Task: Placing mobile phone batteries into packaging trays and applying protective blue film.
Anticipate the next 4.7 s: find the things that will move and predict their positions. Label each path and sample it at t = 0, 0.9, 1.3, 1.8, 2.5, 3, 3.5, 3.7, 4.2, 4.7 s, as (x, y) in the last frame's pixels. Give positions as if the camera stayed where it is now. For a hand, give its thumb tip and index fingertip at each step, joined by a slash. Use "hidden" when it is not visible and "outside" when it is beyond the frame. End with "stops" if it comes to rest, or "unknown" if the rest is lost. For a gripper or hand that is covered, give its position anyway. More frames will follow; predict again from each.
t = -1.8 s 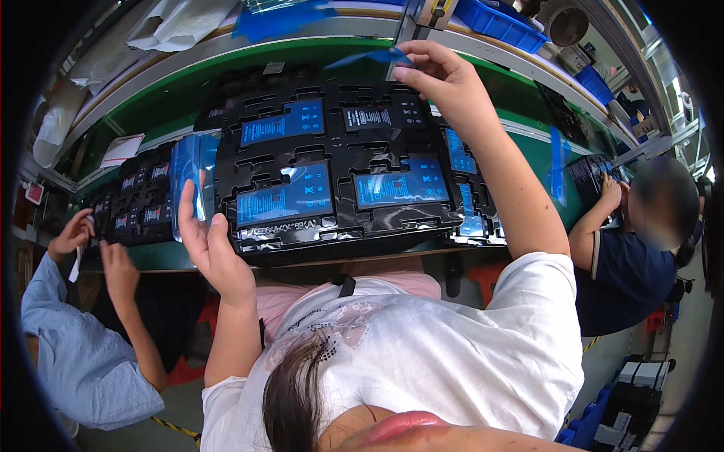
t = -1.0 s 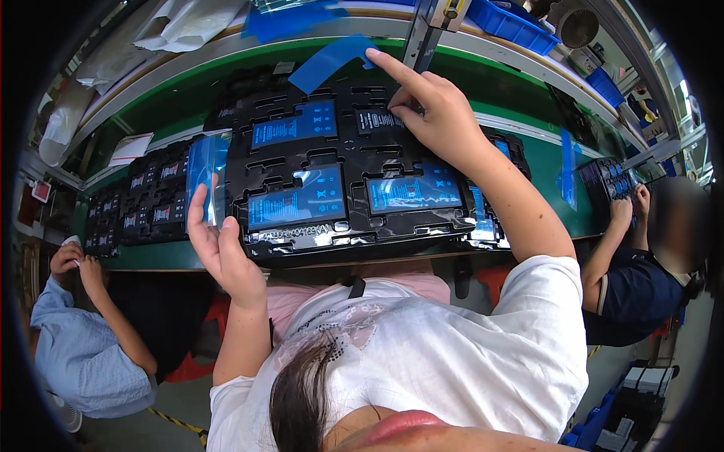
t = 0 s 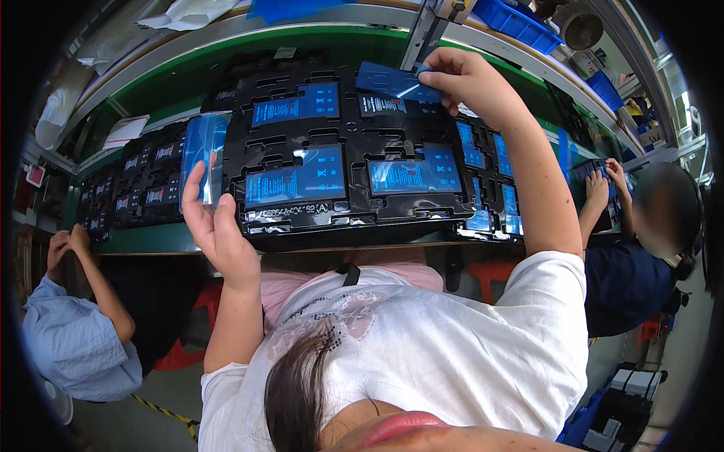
black battery tray: (347, 149) (347, 149) (347, 149) (347, 149) (347, 149) (361, 133) (364, 121) (366, 117) (501, 131) (521, 167)
clear backing sheet for blue films: (205, 158) (204, 156) (205, 159) (205, 157) (206, 158) (203, 206) (201, 204) (199, 201) (184, 203) (196, 192)
blue protective film piece: (396, 82) (396, 102) (396, 104) (395, 104) (401, 99) (419, 91) (420, 66) (418, 67) (489, 79) (498, 111)
left hand: (221, 197)/(203, 161) (224, 197)/(200, 163) (226, 198)/(201, 163) (226, 198)/(201, 164) (227, 194)/(204, 159) (246, 188)/(220, 158) (240, 184)/(212, 154) (241, 184)/(211, 152) (235, 162)/(193, 136) (247, 172)/(219, 129)
right hand: (417, 79)/(424, 78) (405, 92)/(419, 89) (408, 96)/(421, 92) (405, 98)/(419, 94) (447, 103)/(458, 101) (457, 93)/(473, 109) (470, 65)/(477, 76) (461, 56)/(443, 55) (509, 130)/(511, 108) (547, 209)/(545, 200)

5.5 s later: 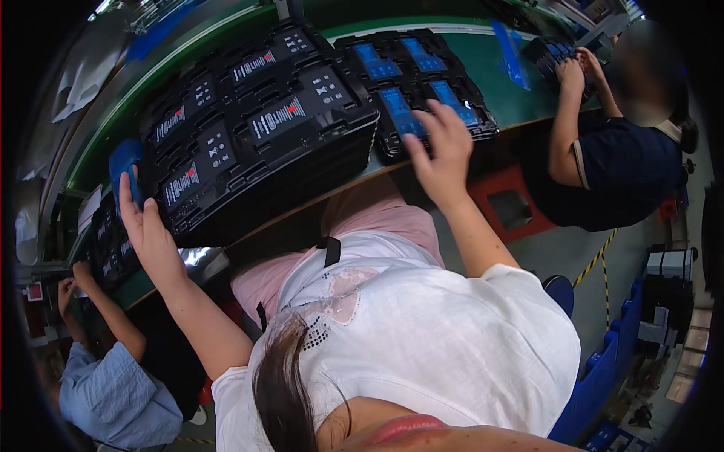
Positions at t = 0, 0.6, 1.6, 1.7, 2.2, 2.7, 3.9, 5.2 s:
clear backing sheet for blue films: (127, 169) (125, 175) (137, 261) (137, 282) (89, 230) (65, 316) (131, 234) (121, 193)
blue protective film piece: hidden hidden hidden hidden (102, 228) (173, 163) (199, 178) (205, 176)
left hand: (146, 196)/(128, 168) (135, 192)/(124, 172) (142, 257)/(67, 238) (146, 272)/(65, 240) (100, 255)/(108, 247) (101, 250)/(73, 279) (165, 200)/(121, 201) (116, 202)/(97, 162)
right hand: (409, 137)/(424, 120) (388, 142)/(397, 119) (208, 241)/(132, 224) (182, 248)/(130, 246) (128, 194)/(116, 187) (190, 136)/(206, 128) (208, 148)/(224, 135) (135, 170)/(130, 152)

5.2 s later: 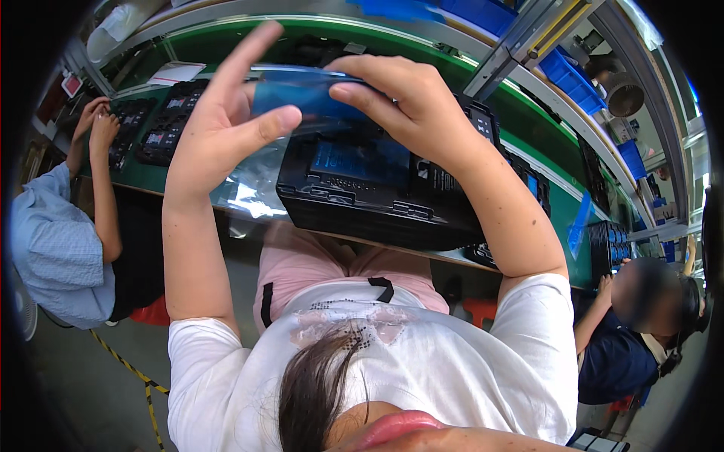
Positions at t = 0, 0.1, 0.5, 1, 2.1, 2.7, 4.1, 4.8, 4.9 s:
clear backing sheet for blue films: (296, 99) (287, 102) (189, 26) (252, 36) hidden (305, 57) hidden (369, 95) (370, 92)
blue protective film piece: hidden (316, 102) (389, 27) (366, 92) (378, 97) stops
blue protective film piece: hidden hidden hidden hidden hidden (361, 61) (459, 144) (460, 183) (458, 183)
left hand: (299, 104)/(291, 45) (290, 102)/(297, 85) (177, 34)/(184, 27) (318, 67)/(266, 23) (340, 99)/(303, 15) (296, 58)/(304, 0) (292, 54)/(231, 18) (400, 130)/(390, 39) unknown
right hand: (334, 98)/(337, 77) (341, 99)/(346, 85) (404, 28)/(410, 39) (381, 82)/(400, 85) (402, 69)/(416, 55) (363, 69)/outside (478, 153)/(481, 155) (478, 185)/(482, 187) (478, 184)/(482, 187)

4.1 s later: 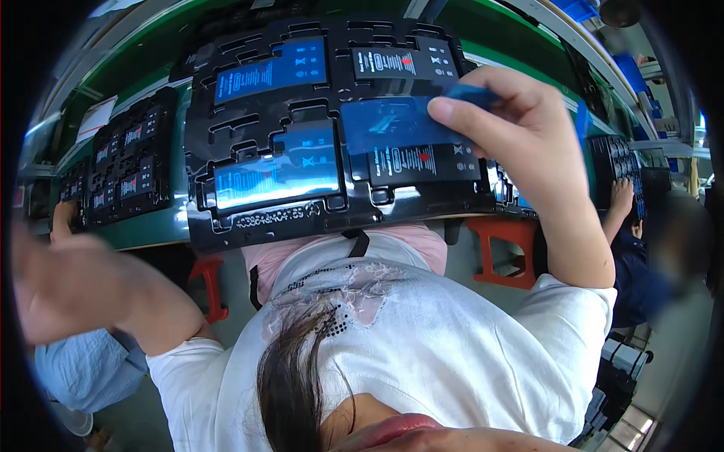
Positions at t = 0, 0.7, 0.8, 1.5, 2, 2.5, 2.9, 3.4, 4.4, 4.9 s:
clear backing sheet for blue films: hidden (273, 90) (269, 89) (225, 71) (180, 353) (175, 156) (212, 152) (200, 158) stops
blue protective film piece: (402, 120) (422, 154) (420, 154) (427, 150) stops
blue protective film piece: hidden hidden hidden (247, 32) (318, 147) outside (336, 73) (392, 44) (393, 33) (376, 53)
left hand: (114, 121)/(58, 116) (320, 107)/outside unknown
right hand: (442, 110)/(448, 107) (452, 144)/(459, 139) (451, 142)/(458, 139) (388, 110)/outside (396, 257)/(338, 186) outside (330, 51)/(315, 41) (398, 30)/(379, 9) (399, 21)/(389, 1) (379, 43)/(359, 24)

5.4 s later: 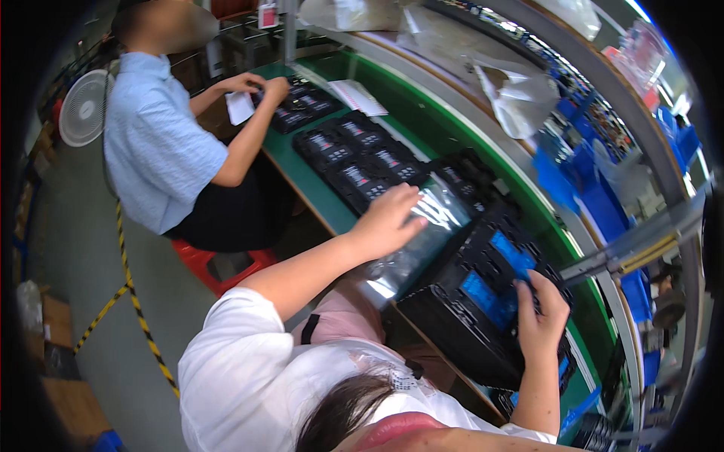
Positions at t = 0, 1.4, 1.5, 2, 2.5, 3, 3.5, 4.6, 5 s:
black battery tray: (511, 292) (511, 292) (511, 292) (511, 292) (511, 292) (511, 292) (547, 303) (565, 383) (565, 383)
blue protective film piece: (486, 299) (486, 299) (486, 299) (486, 299) (486, 299) (486, 299) (508, 303) (547, 383) (547, 383)
blue protective film piece: (512, 253) (512, 253) (512, 253) (512, 253) (512, 253) (512, 253) (512, 240) (555, 347) (555, 347)
blue protective film piece: (531, 343) (531, 343) (531, 343) (531, 343) (531, 343) (531, 343) (547, 339) (542, 406) (542, 406)
blue protective film piece: (529, 285) (544, 292) (543, 294) (542, 298) (543, 297) (544, 298) (567, 285) (567, 370) (567, 370)
left hand: (424, 226)/(422, 200) (491, 316)/(509, 297) (490, 315)/(509, 296) (488, 316)/(508, 297) (488, 315)/(508, 297) (490, 314)/(507, 294) (497, 308)/(514, 293) (485, 311)/(504, 293) (485, 310)/(503, 291)
right hand: (525, 286)/(528, 273) (551, 294)/(554, 299) (550, 296)/(554, 299) (550, 301)/(554, 303) (556, 300)/(572, 291) (558, 326)/(551, 341) (600, 318)/(590, 316) (517, 420)/(507, 426) (485, 394)/(512, 381)

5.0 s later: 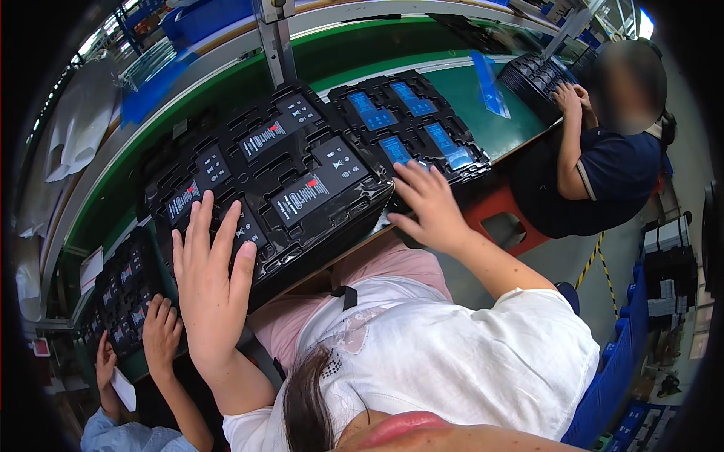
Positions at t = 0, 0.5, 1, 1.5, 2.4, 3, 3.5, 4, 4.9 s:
clear backing sheet with blue films: (153, 81) (153, 81) (153, 81) (153, 81) (147, 36) (217, 178) (187, 239) (187, 217) (216, 237)
blue protective film piece: hidden hidden hidden hidden hidden hidden hidden (201, 202) (322, 177)
right hand: (396, 217)/(391, 179) (386, 202)/(388, 175) (174, 96)/(168, 75) (179, 72)/(173, 76) outside (137, 72)/(131, 67) (222, 261)/(151, 221) (228, 160)/(214, 154) (324, 160)/(336, 154)

